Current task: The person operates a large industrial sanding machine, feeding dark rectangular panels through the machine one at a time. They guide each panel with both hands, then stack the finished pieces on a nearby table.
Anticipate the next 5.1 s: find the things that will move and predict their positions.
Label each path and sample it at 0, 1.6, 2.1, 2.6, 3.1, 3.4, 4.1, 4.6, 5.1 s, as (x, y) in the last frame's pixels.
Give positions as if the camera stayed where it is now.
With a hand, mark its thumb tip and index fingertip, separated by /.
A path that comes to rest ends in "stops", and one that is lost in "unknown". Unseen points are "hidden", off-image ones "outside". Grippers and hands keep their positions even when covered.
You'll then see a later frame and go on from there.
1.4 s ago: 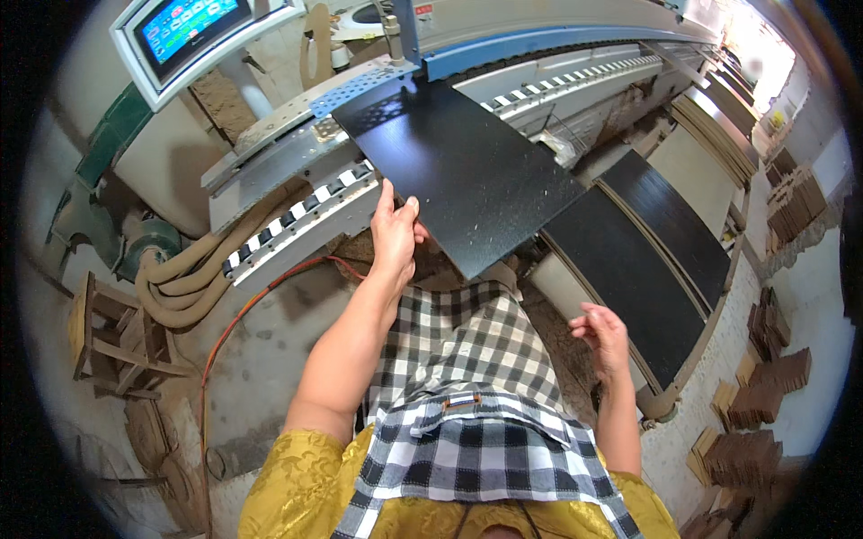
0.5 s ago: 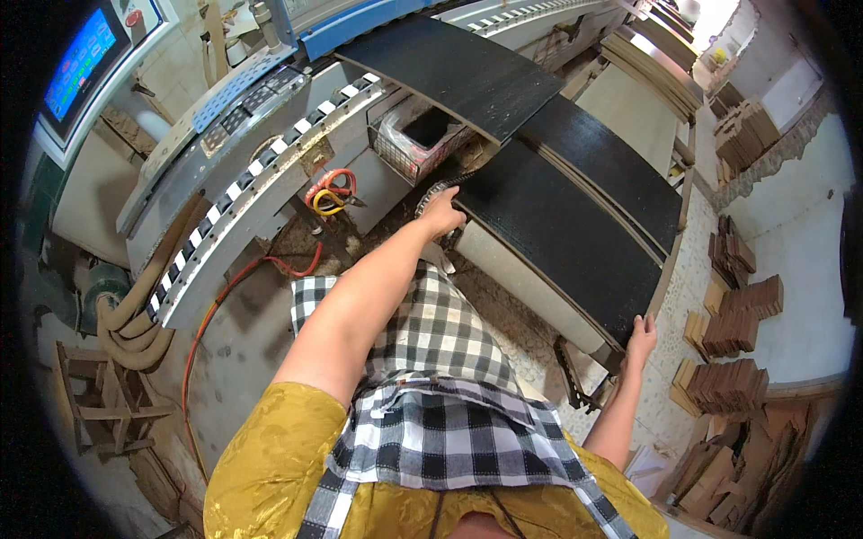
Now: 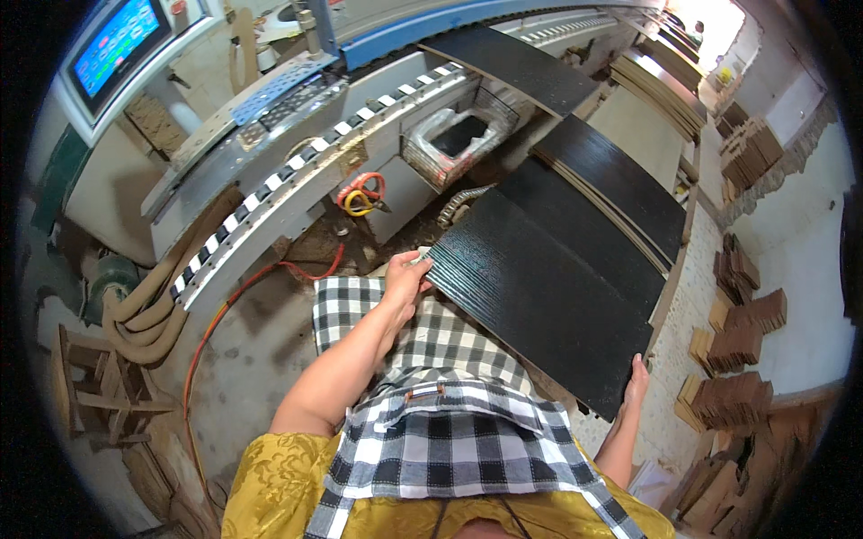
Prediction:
black rectangular panel: (539, 299) (247, 224) (279, 188) (355, 130) (485, 22) stops
black rectangular panel: (593, 236) (593, 236) (593, 236) (593, 236) (576, 239) (573, 244) (539, 296) (372, 220) (228, 249)
left hand: (429, 258)/(419, 253) (259, 296)/(239, 271) (284, 265)/(263, 241) (347, 208)/(319, 193) (451, 216)/(443, 201) (489, 232)/(476, 201) (433, 266)/(424, 265) (328, 232)/(326, 232) (261, 286)/(254, 271)
right hand: (638, 354)/(628, 354) (449, 319)/(453, 322) (450, 317)/(452, 320) (465, 312)/(459, 318) (643, 313)/(649, 310) (644, 325)/(654, 326) (644, 354)/(631, 357) (558, 272)/(544, 277) (405, 292)/(405, 317)

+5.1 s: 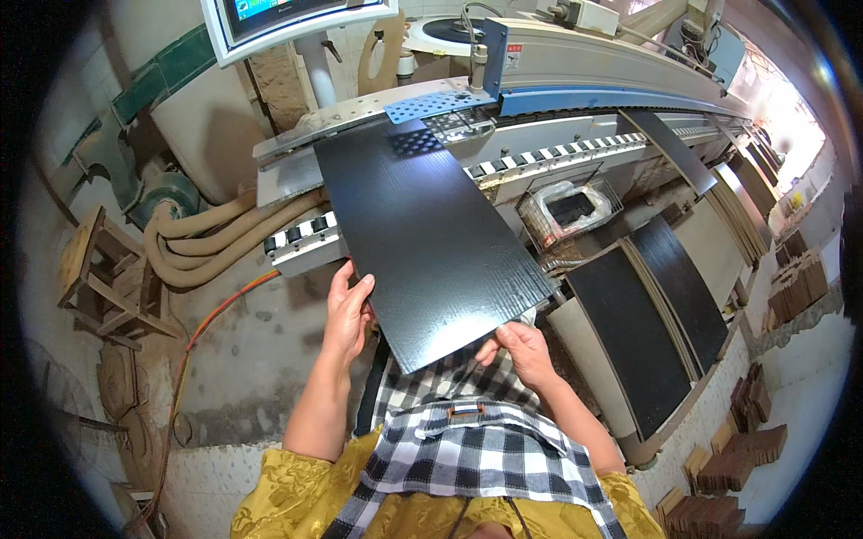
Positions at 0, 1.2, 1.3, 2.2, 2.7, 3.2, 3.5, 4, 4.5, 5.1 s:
black rectangular panel: (425, 243) (496, 227) (513, 220) (667, 154) stops
black rectangular panel: (632, 334) (632, 334) (632, 334) (629, 333) (622, 341) (587, 360) (564, 297) (447, 251) (406, 243) (418, 241)
left hand: (370, 277)/(361, 259) (395, 257)/(376, 232) (409, 251)/(390, 227) (548, 273)/(550, 261) (556, 299)/(548, 279) (504, 301)/(503, 303) (475, 266)/(472, 262) (395, 266)/(397, 252) (349, 280)/(332, 252) (353, 274)/(340, 247)
right hand: (502, 328)/(490, 349) (518, 370)/(513, 367) (517, 369)/(513, 367) (661, 411)/(667, 407) (664, 431)/(663, 432) (650, 434)/(638, 433) (654, 385)/(641, 380) (545, 338)/(523, 345) (482, 335)/(466, 351) (506, 364)/(500, 363)

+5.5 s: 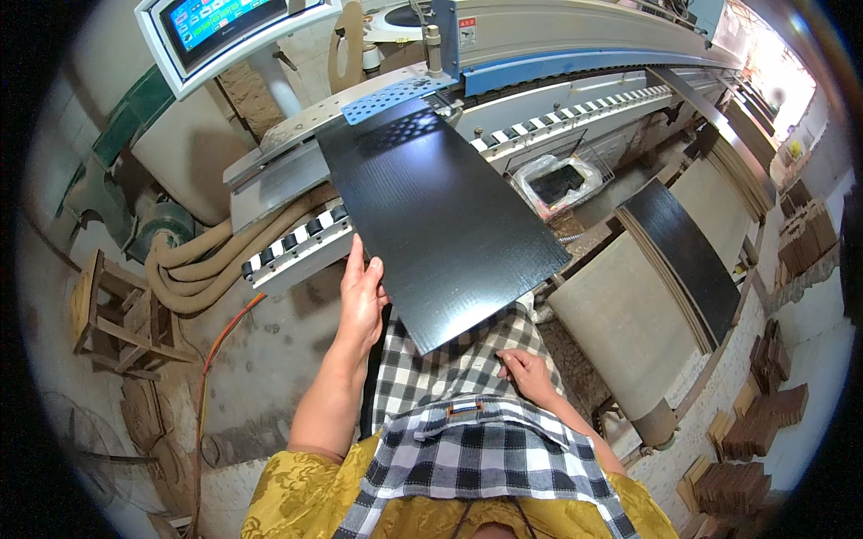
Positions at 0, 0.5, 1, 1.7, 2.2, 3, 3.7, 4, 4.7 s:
black rectangular panel: (440, 222) (535, 190) (699, 124) stops
black rectangular panel: (685, 256) (685, 256) (685, 256) (676, 254) (662, 260) (632, 308) (615, 356) (580, 306) (422, 229)
stack of black panels: (678, 261) (678, 261) (678, 261) (673, 257) (661, 260) (638, 309) (658, 305) stops
left hand: (381, 259)/(362, 235) (463, 212)/(440, 192) (582, 342)/(609, 302) (579, 353)/(605, 316) (576, 352)/(607, 315) (557, 284)/(553, 245) (537, 309)/(529, 305) (484, 272)/(473, 261) (374, 282)/(351, 256)
right hand: (507, 356)/(499, 355) (570, 336)/(558, 336) (689, 274)/(690, 270) (702, 238)/(711, 250) (699, 244)/(704, 261) (682, 310)/(696, 309) (676, 439)/(666, 434) (670, 397)/(658, 388) (475, 335)/(454, 354)

